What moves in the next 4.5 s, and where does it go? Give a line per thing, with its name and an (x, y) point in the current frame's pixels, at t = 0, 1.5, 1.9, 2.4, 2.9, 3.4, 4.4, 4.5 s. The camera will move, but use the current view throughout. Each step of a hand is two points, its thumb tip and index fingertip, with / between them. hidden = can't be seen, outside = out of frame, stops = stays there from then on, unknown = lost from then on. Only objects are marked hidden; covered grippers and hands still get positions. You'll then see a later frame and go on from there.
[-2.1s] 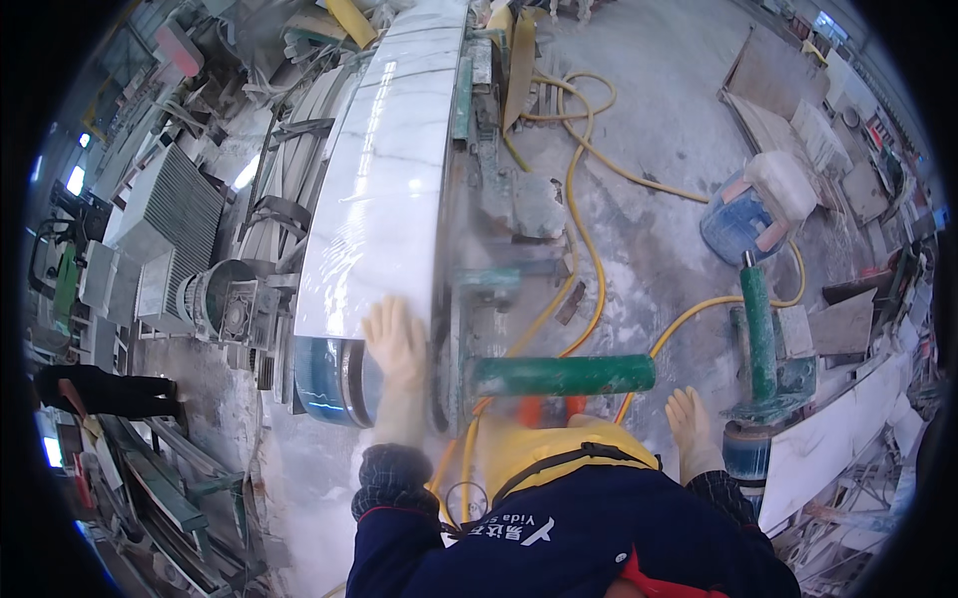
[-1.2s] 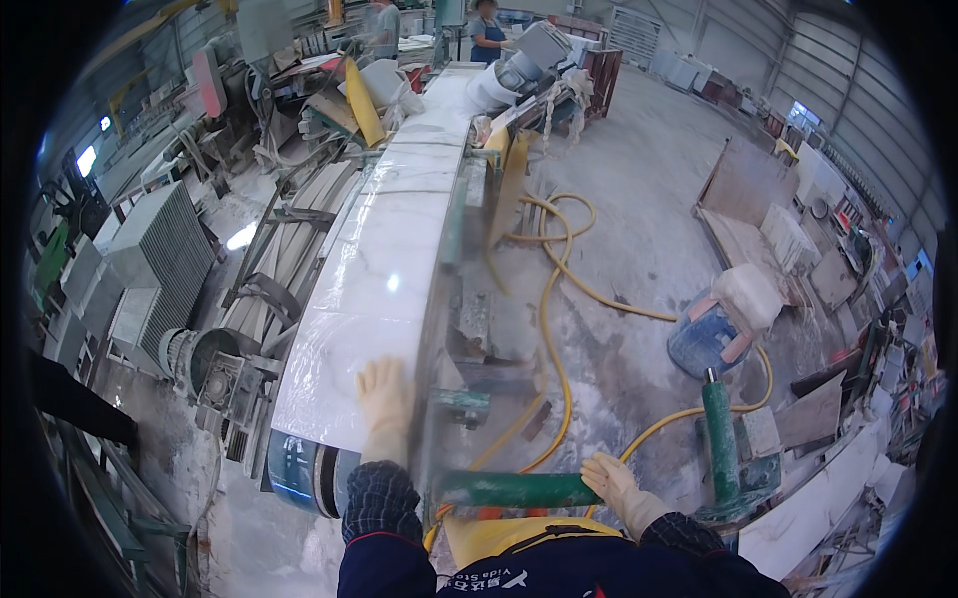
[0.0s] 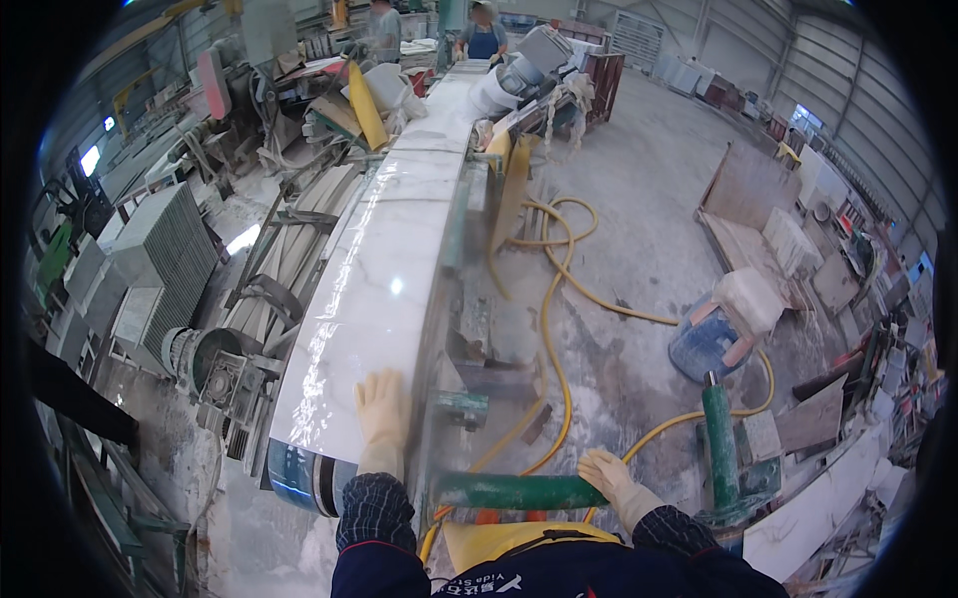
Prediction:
white marble tile with grey veins: (344, 389) (343, 405) (343, 407) (340, 413) (337, 417) (334, 423) (332, 434) (332, 435)
left hand: (405, 396)/(396, 373) (400, 410)/(389, 385) (400, 414)/(388, 390) (399, 420)/(386, 396) (395, 424)/(385, 400) (382, 432)/(385, 406) (380, 441)/(381, 415) (381, 441)/(381, 415)

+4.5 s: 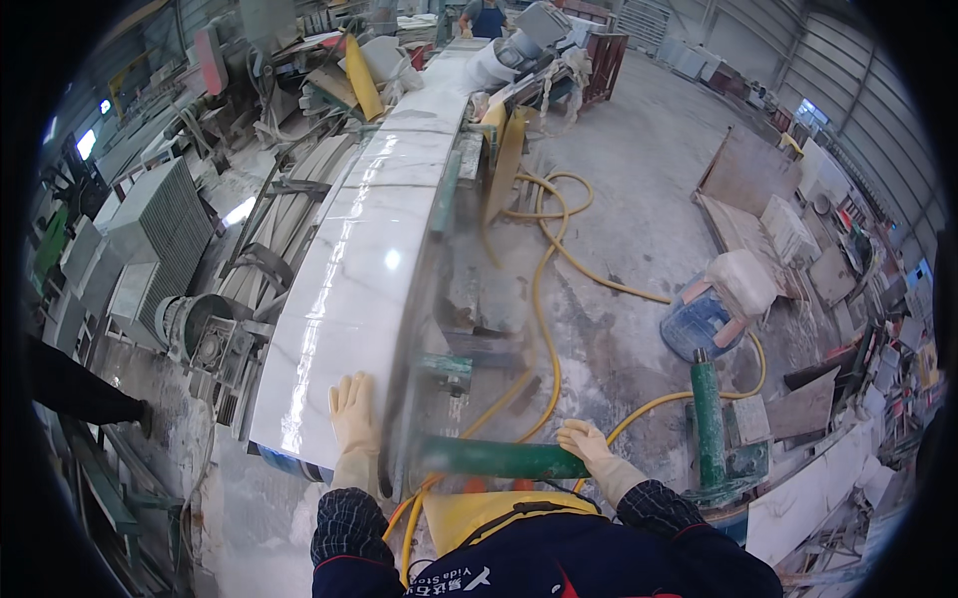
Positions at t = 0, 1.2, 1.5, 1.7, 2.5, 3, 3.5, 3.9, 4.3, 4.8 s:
white marble tile with grey veins: (317, 398) (315, 407) (317, 408) (316, 410) (313, 408) (321, 425) (417, 386) (677, 471) (723, 566) (722, 558)
left hand: (365, 405)/(366, 379) (365, 413)/(364, 390) (364, 417)/(363, 393) (362, 420)/(363, 395) (362, 446)/(359, 429) (315, 482)/(319, 475) (330, 425)/(337, 408) (602, 422)/(601, 422) (669, 531)/(658, 531) (687, 523)/(674, 523)
right hand: (569, 431)/(564, 422) (569, 430)/(565, 422) (570, 430)/(565, 422) (568, 430)/(564, 422) (403, 388)/(398, 381) (357, 425)/(354, 413) (455, 457)/(444, 422) (633, 516)/(640, 500) (667, 593)/(669, 580) (659, 577)/(664, 568)

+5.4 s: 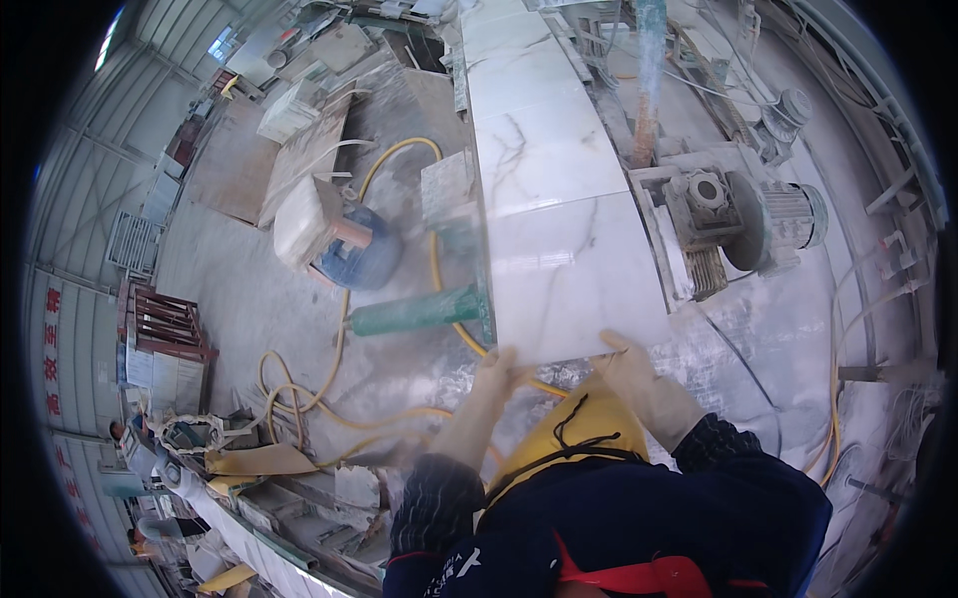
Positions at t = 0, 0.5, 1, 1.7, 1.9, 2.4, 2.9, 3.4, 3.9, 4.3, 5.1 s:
white marble tile with grey veins: (576, 280) (583, 272) (556, 288) (423, 457) (442, 454) (416, 438) stops
left hand: (513, 349)/(515, 347) (508, 351)/(512, 347) (401, 455)/(407, 447) outside outside outside (417, 595)/outside (417, 595)/outside outside outside (417, 595)/outside
right hand: (601, 342)/(591, 330) (592, 353)/(596, 337) (601, 330)/(592, 325) (593, 297)/(578, 305) (595, 287)/(584, 289) (570, 313)/(563, 309) (495, 363)/(496, 358) (505, 371)/(508, 366) (493, 392)/(497, 384) (500, 397)/(499, 387) (499, 400)/(499, 394)

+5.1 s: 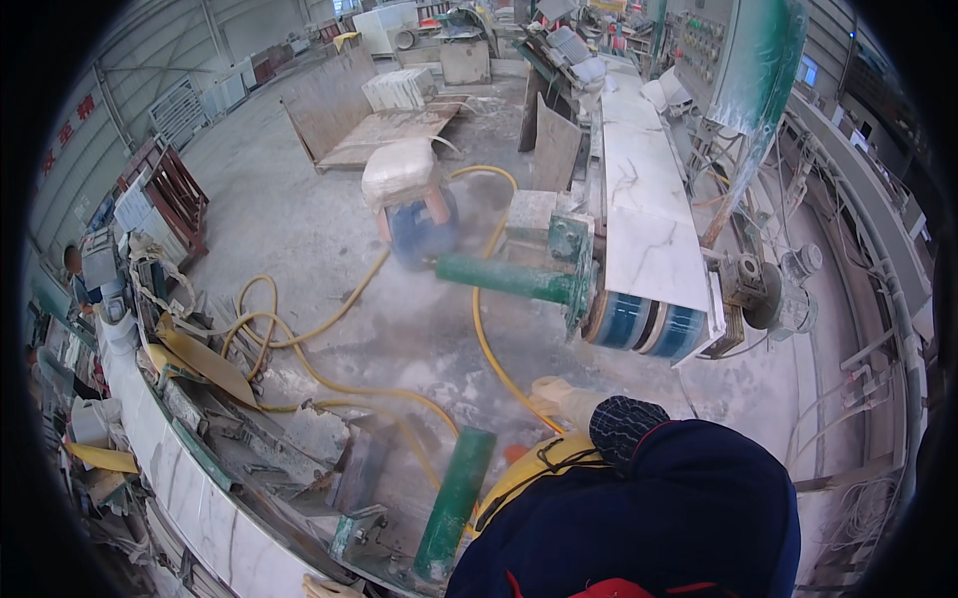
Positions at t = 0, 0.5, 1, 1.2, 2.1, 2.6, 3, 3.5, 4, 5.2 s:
white marble tile with grey veins: (277, 568) (279, 571) (281, 569) (281, 570) (261, 543) (262, 550) (274, 557) outside outside outside
left hand: (347, 577)/(302, 578) (345, 579)/(305, 582) (343, 585)/(312, 586) (344, 586)/(311, 587) (330, 591)/(320, 593) (336, 589)/(322, 592) (343, 588)/(326, 591) outside/(343, 597) (364, 597)/(345, 592) (374, 596)/(354, 595)
right hand: (530, 390)/(528, 387) (530, 389)/(529, 387) (533, 390)/(530, 392) (531, 390)/(530, 393) (526, 396)/(526, 403) (529, 397)/(523, 403) (527, 397)/(525, 403) (537, 392)/(535, 394) (501, 377)/(499, 377) (448, 416)/(447, 416)

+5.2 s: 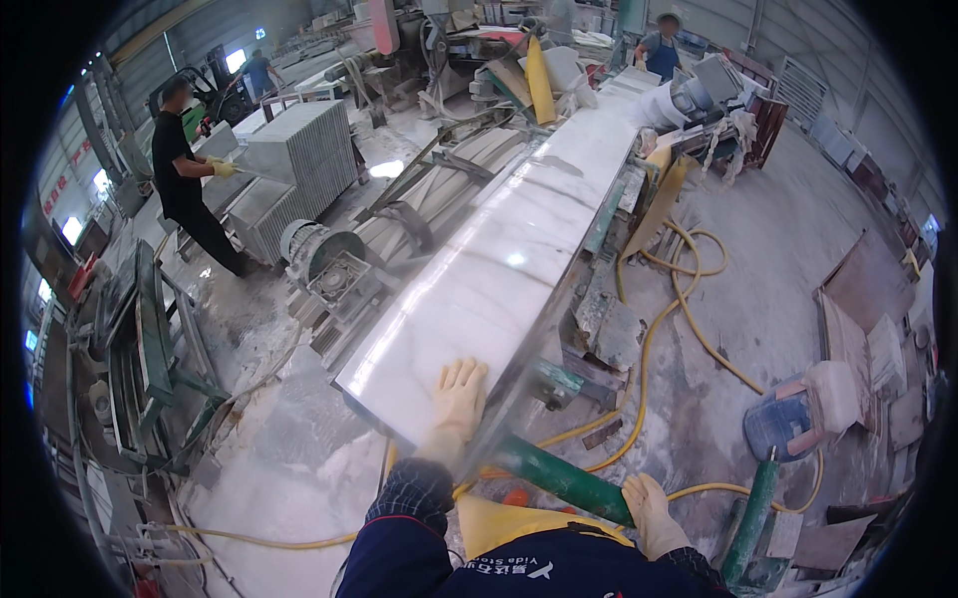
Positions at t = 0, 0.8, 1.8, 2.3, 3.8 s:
white marble tile with grey veins: (419, 374) (411, 384) (417, 378) (563, 384) outside
left hand: (481, 388)/(483, 368) (436, 412)/(440, 392) (396, 432)/(397, 428) (475, 389)/(481, 383) outside
right hand: (645, 478)/(641, 473) (634, 455)/(628, 452) (458, 402)/(461, 391) (570, 478)/(578, 435) outside

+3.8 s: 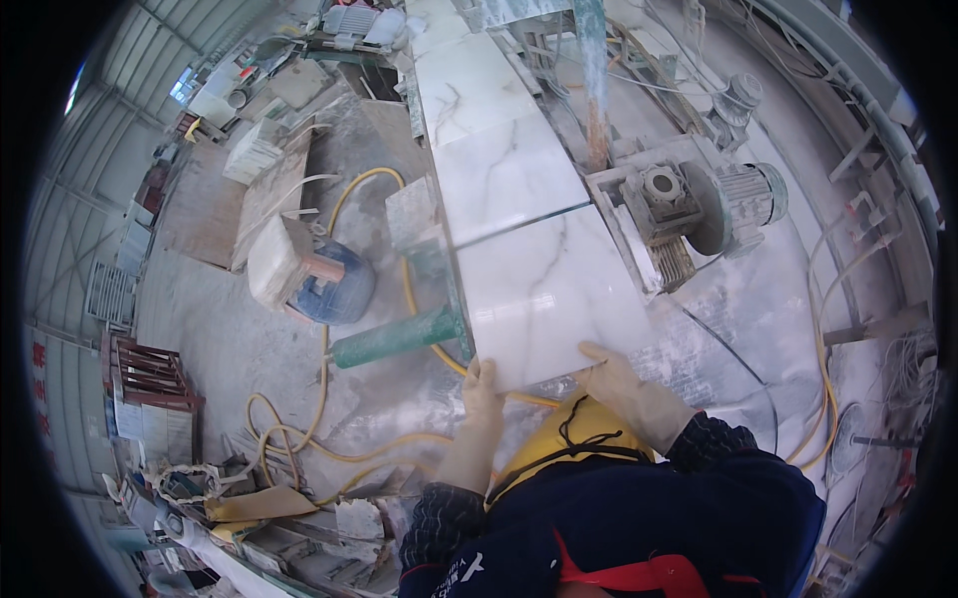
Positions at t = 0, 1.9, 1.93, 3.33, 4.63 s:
white marble tile with grey veins: (551, 296) (521, 284) (519, 289) (473, 398) (473, 398)
left hand: (488, 358)/(491, 349) (400, 500)/(403, 491) (397, 513)/(399, 507) outside outside
right hand: (577, 356)/(566, 347) (572, 320)/(561, 316) (573, 316)/(561, 314) (473, 395)/(474, 392) (420, 446)/(425, 438)

